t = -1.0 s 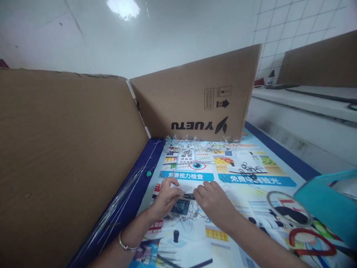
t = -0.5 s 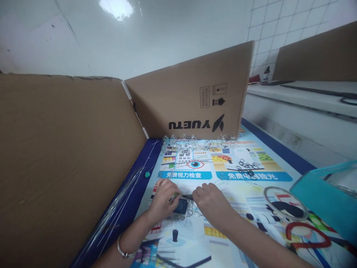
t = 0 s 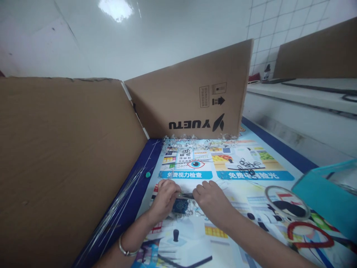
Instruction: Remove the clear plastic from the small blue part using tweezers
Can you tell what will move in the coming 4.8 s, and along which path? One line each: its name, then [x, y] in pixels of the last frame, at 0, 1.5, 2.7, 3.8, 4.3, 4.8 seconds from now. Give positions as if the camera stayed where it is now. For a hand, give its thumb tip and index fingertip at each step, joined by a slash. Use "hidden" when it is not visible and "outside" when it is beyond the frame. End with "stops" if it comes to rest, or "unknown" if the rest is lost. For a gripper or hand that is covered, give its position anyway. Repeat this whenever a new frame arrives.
dark metal tweezers: [189, 196] [191, 191] [196, 188] [195, 186] [191, 189] [188, 196]
left hand: [177, 191]/[181, 194] [175, 191]/[179, 194] [181, 199]/[185, 200] [182, 201]/[187, 203] [176, 193]/[179, 195] [178, 192]/[180, 194]
right hand: [200, 195]/[198, 198] [187, 194]/[192, 200] [192, 191]/[195, 197] [190, 190]/[191, 195] [186, 194]/[186, 193] [200, 196]/[198, 196]

